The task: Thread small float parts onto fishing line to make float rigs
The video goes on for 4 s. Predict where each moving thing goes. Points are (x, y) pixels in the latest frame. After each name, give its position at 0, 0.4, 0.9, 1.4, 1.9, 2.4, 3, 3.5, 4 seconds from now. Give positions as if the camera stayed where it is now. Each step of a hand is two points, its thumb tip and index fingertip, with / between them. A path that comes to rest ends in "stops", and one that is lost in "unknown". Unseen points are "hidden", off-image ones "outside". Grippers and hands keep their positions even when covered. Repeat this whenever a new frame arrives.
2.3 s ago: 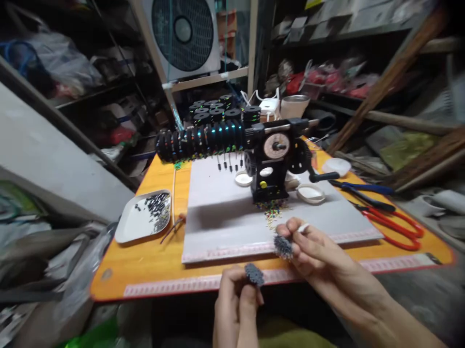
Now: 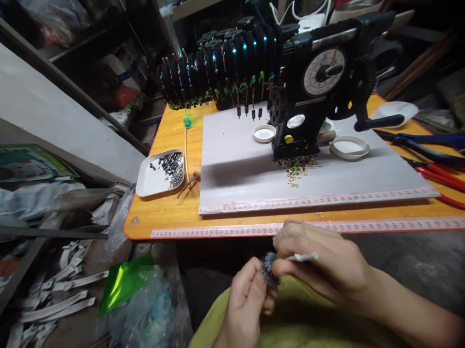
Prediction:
grey float stopper bunch with white stem: (268, 274) (269, 280) (260, 282) (270, 290) (281, 288) (267, 280) (254, 287) (246, 279) (258, 285)
grey float stopper bunch with white stem: (273, 259) (271, 252) (272, 254) (285, 262) (282, 247) (270, 264) (264, 256) (254, 253) (256, 263)
left hand: (262, 272)/(270, 291) (270, 284)/(268, 303) (263, 292)/(255, 309) (262, 284)/(265, 306) (263, 281)/(276, 294) (260, 279)/(268, 297) (251, 281)/(254, 302) (248, 283)/(243, 306) (259, 287)/(253, 312)
right hand: (278, 258)/(282, 264) (280, 256)/(279, 262) (279, 254)/(280, 264) (271, 244)/(296, 263) (276, 235)/(298, 257) (276, 251)/(276, 262) (262, 245)/(272, 258) (258, 242)/(265, 252) (248, 257)/(253, 268)

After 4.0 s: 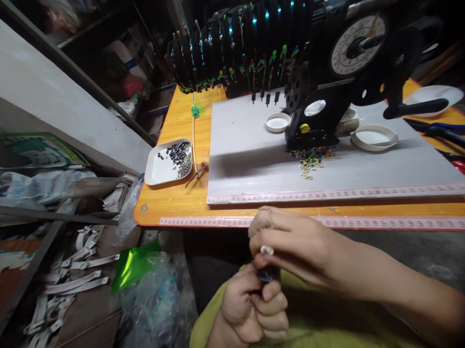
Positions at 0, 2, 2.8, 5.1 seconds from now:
grey float stopper bunch with white stem: (267, 276) (274, 243) (275, 253) (225, 259)
grey float stopper bunch with white stem: (267, 254) (287, 215) (285, 248) (258, 233)
left hand: (267, 277)/(261, 301) (265, 248)/(277, 248) (266, 259)/(281, 272) (267, 242)/(263, 220)
right hand: (259, 247)/(263, 258) (290, 195)/(281, 213) (297, 230)/(294, 243) (249, 222)/(255, 240)

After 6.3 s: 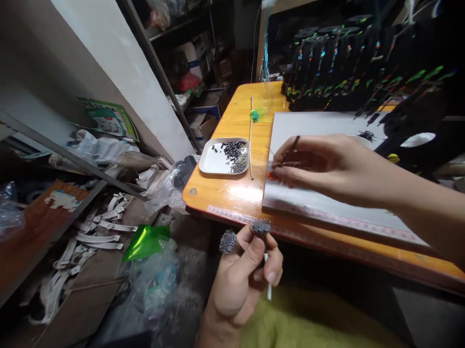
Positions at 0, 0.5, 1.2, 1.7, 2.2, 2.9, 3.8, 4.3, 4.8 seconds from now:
grey float stopper bunch with white stem: (228, 243) (259, 261) (303, 287) (290, 288) (283, 293) (283, 288) (274, 295) (244, 256) (221, 228)
grey float stopper bunch with white stem: (261, 230) (327, 327) (361, 304) (347, 311) (338, 344) (330, 284) (307, 268) (269, 230) (242, 203)
orange stopper bunch with brown stem: (276, 169) (312, 264) (305, 249) (300, 250) (304, 282) (339, 273) (325, 239) (316, 231) (279, 179)
left hand: (262, 235)/(272, 249) (347, 276)/(348, 300) (360, 311)/(358, 327) (340, 310)/(337, 328) outside (318, 282)/(318, 291) (300, 261)/(292, 278) unknown
right hand: (272, 176)/(273, 174) (306, 246)/(311, 256) (304, 244)/(308, 258) (300, 248)/(300, 256) (300, 258)/(298, 268) (325, 247)/(338, 255) (347, 245)/(338, 256) (329, 238)/(320, 248) (285, 176)/(277, 179)

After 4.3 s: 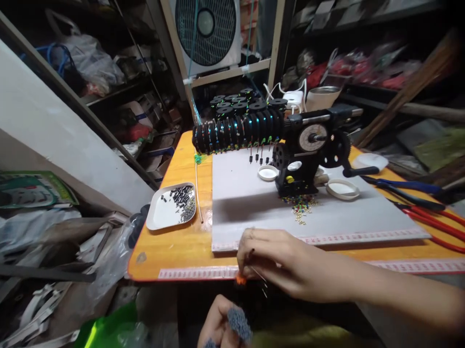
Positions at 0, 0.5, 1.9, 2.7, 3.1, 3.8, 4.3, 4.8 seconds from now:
grey float stopper bunch with white stem: (190, 332) (166, 303) (168, 247) stops
grey float stopper bunch with white stem: (212, 286) (186, 262) (188, 241) stops
orange stopper bunch with brown stem: (242, 276) (215, 224) (202, 208) stops
right hand: (250, 281)/(246, 295) (218, 221)/(215, 224) (360, 238)/(352, 235) (360, 195)/(347, 189) (231, 109)/(230, 108) (227, 105)/(238, 122) (231, 116)/(240, 131) (227, 112)/(235, 128)

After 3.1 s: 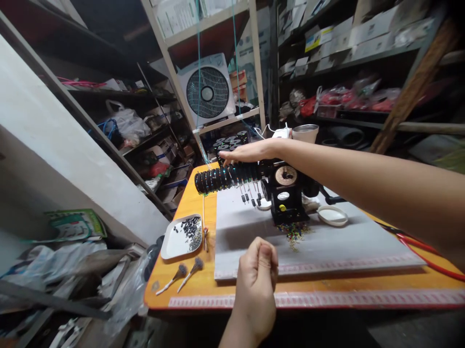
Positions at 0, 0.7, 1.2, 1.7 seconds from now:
left hand: (266, 239)/(271, 267) (270, 271)/(283, 300) unknown
right hand: (222, 160)/(223, 157) (219, 158)/(230, 166) (220, 166)/(232, 172) (218, 163)/(228, 171)

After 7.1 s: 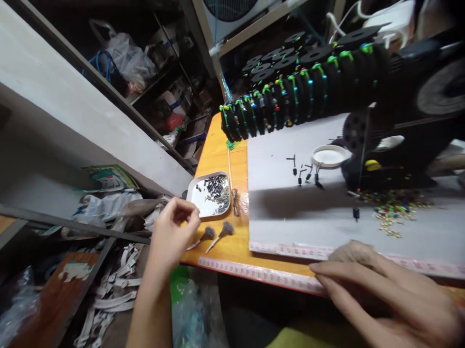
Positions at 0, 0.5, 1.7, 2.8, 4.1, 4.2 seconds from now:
tiny float swivel part: (196, 211) (326, 311) (333, 333) (332, 330) (351, 275) (356, 274)
left hand: (200, 211)/(197, 216) (309, 300)/(302, 300) (334, 326)/(315, 304) (328, 324)/(300, 294) (360, 332)/(349, 335) (359, 328)/(348, 333)
right hand: (329, 282)/(316, 277) (331, 311)/(347, 347) (351, 334)/outside (336, 325)/outside (420, 243)/(400, 241) (409, 246)/(388, 241)

